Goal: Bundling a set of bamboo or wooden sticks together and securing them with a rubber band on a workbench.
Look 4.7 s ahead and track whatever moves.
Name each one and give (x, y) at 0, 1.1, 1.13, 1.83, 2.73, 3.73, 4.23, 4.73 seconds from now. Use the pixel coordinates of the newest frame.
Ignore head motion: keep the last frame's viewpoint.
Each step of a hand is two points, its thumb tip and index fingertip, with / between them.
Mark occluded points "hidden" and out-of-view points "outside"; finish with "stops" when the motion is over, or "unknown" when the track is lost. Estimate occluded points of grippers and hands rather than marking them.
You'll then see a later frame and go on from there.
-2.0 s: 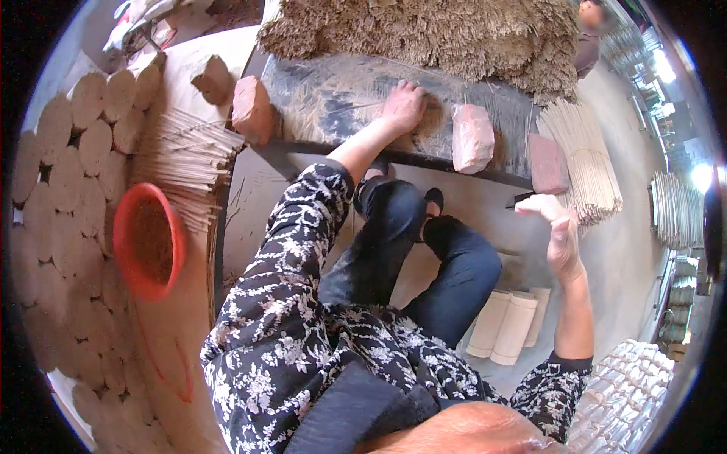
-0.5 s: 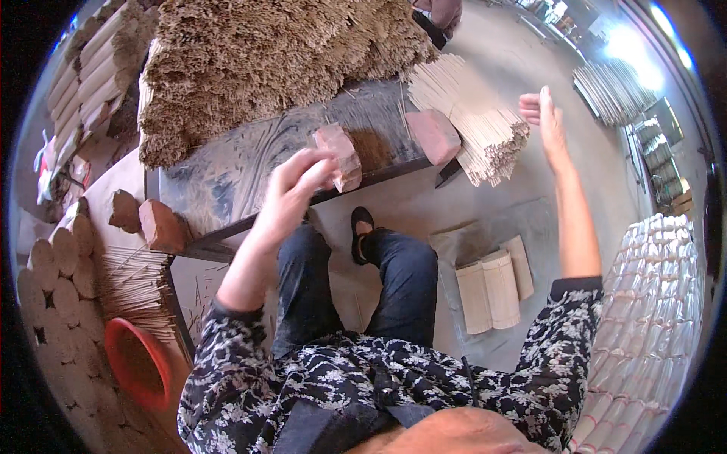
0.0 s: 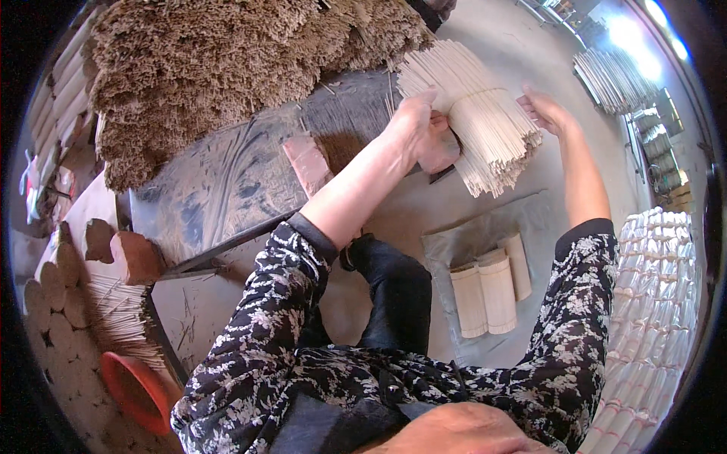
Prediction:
large rubber-banded bundle of pale bamboo sticks: (475, 113) (480, 110) (481, 109) (471, 131) (139, 171) (187, 156) (184, 156) (177, 164)
left hand: (433, 87)/(440, 99) (463, 90)/(447, 106) (461, 88)/(445, 105) (434, 127)/(444, 116) (90, 215)/(105, 145) (123, 214)/(144, 170) stops
right hand: (522, 82)/(517, 104) (501, 89)/(492, 101) (502, 87)/(492, 98) (508, 142)/(497, 125) (171, 187)/(197, 108) (238, 135)/(237, 122) (239, 145)/(226, 132) (216, 150)/(200, 140)

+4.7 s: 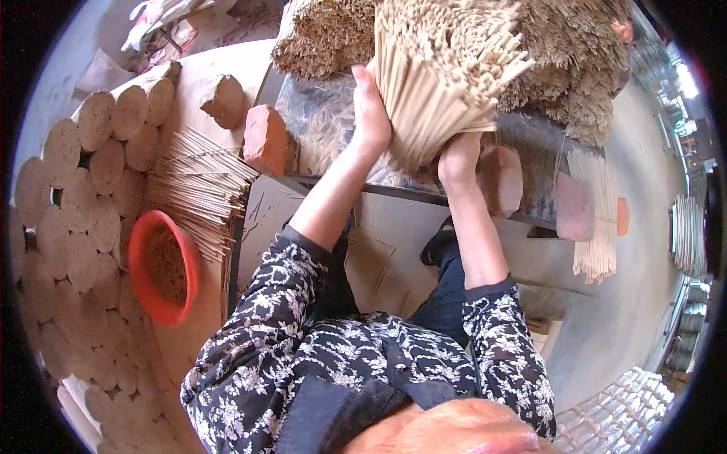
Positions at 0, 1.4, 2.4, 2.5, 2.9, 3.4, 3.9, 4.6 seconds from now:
large rubber-banded bundle of pale bamboo sticks: (434, 85) (428, 79) (410, 102) (407, 120) (402, 158) (386, 142) (386, 147) (402, 153)
left hand: (353, 74)/(384, 59) (357, 78)/(385, 62) (356, 102)/(375, 78) (338, 114)/(374, 93) (351, 132)/(380, 138) (348, 125)/(367, 128) (346, 138)/(362, 140) (358, 143)/(364, 135)
right hand: (482, 106)/(457, 83) (419, 129)/(483, 86) (474, 98)/(435, 87) (481, 108)/(435, 98) (454, 132)/(424, 140) (417, 146)/(405, 134) (439, 127)/(429, 127) (453, 133)/(414, 140)

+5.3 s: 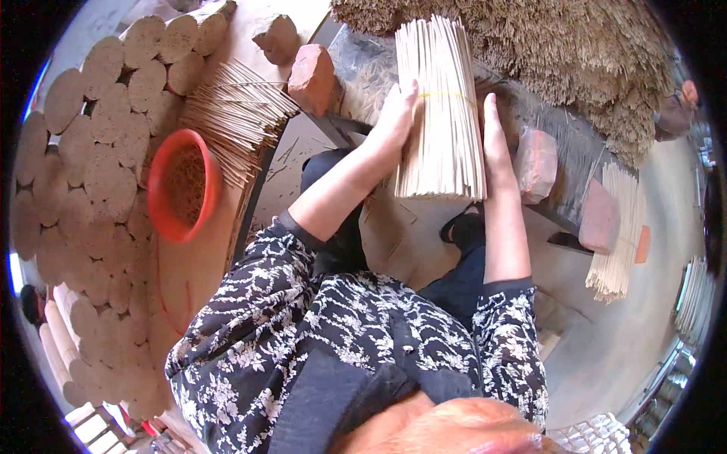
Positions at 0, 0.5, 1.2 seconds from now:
right hand: (483, 101)/(450, 107) (463, 81)/(488, 79) (469, 89)/(484, 88)

